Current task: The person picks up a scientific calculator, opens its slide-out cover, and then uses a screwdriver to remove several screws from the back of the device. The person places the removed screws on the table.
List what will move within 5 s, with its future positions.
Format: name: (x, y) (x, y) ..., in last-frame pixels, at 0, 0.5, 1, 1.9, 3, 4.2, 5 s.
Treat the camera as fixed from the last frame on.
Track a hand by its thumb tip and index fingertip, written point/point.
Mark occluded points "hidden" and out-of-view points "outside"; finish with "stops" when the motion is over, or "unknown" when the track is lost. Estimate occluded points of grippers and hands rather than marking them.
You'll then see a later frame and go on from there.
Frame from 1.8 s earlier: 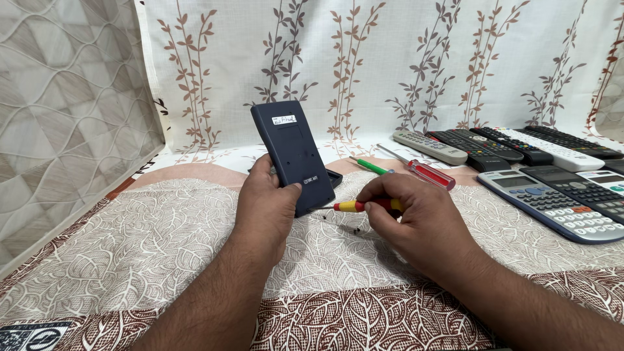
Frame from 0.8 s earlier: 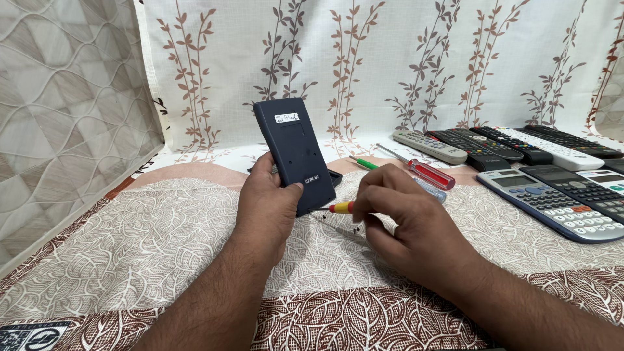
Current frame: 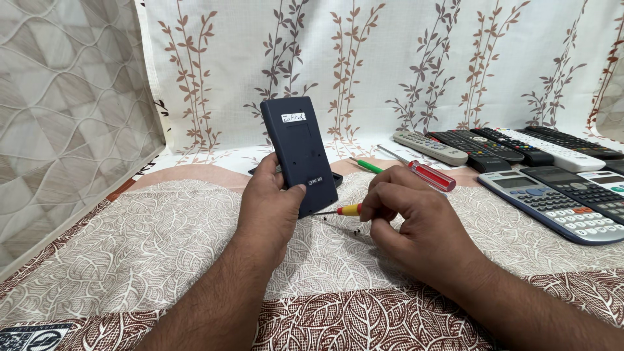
red and yellow screwdriver: (367, 209) (377, 203) (386, 202) (386, 182) (364, 116) (365, 97) (365, 99)
left hand: (302, 186)/(285, 153) (302, 185)/(287, 156) (294, 185)/(282, 155) (300, 187)/(293, 159) (300, 190)/(291, 155) (302, 185)/(293, 156) (303, 190)/(299, 152)
right hand: (375, 222)/(371, 219) (383, 197)/(384, 196) (392, 199)/(383, 197) (394, 190)/(390, 182) (371, 117)/(366, 114) (369, 92)/(377, 93) (367, 98)/(374, 90)

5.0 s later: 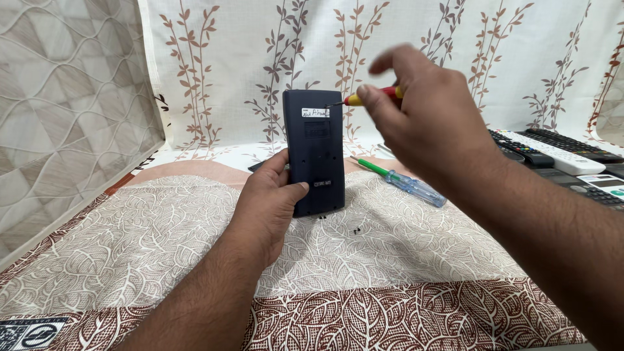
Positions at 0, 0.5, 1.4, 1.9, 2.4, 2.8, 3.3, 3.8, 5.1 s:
right hand: (373, 95)/(380, 87) (368, 97)/(374, 100) (371, 101)/(377, 98) (373, 97)/(379, 97) (369, 91)/(379, 89) (372, 103)/(372, 107) (382, 98)/(388, 101) (384, 103)/(392, 108) (388, 108)/(384, 104)

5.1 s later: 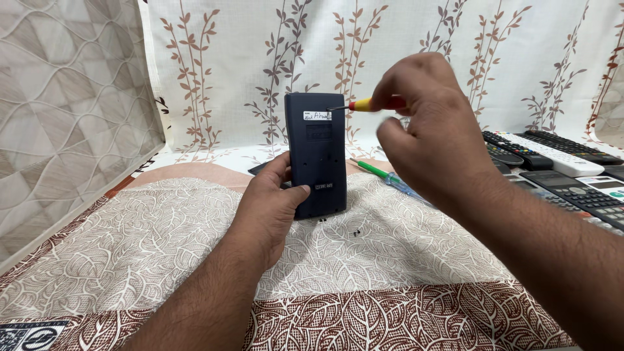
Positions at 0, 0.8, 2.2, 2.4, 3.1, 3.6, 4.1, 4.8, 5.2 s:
dark blue scientific calculator with white label: (317, 156) (319, 156) (324, 154) (325, 154) (329, 154) (326, 155) (329, 153) (333, 151) (323, 149)
red and yellow screwdriver: (377, 103) (384, 116) (402, 114) (404, 114) (408, 193) (390, 207) stops
tiny black screw: (330, 109) hidden (340, 110) (342, 110) (346, 109) (346, 109) (346, 108) hidden hidden
left hand: (309, 184)/(305, 153) (309, 186)/(305, 154) (312, 188)/(309, 152) (311, 190)/(311, 152) (313, 188)/(306, 151) (313, 191)/(311, 152) (317, 193)/(317, 153) (317, 188)/(316, 150) (308, 185)/(301, 143)
right hand: (389, 112)/(385, 108) (400, 125)/(390, 125) (416, 110)/(406, 106) (416, 108)/(406, 106) (406, 191)/(411, 193) (354, 133)/(350, 109) (349, 115)/(352, 113) (359, 111)/(362, 111) (359, 138)/(364, 142)

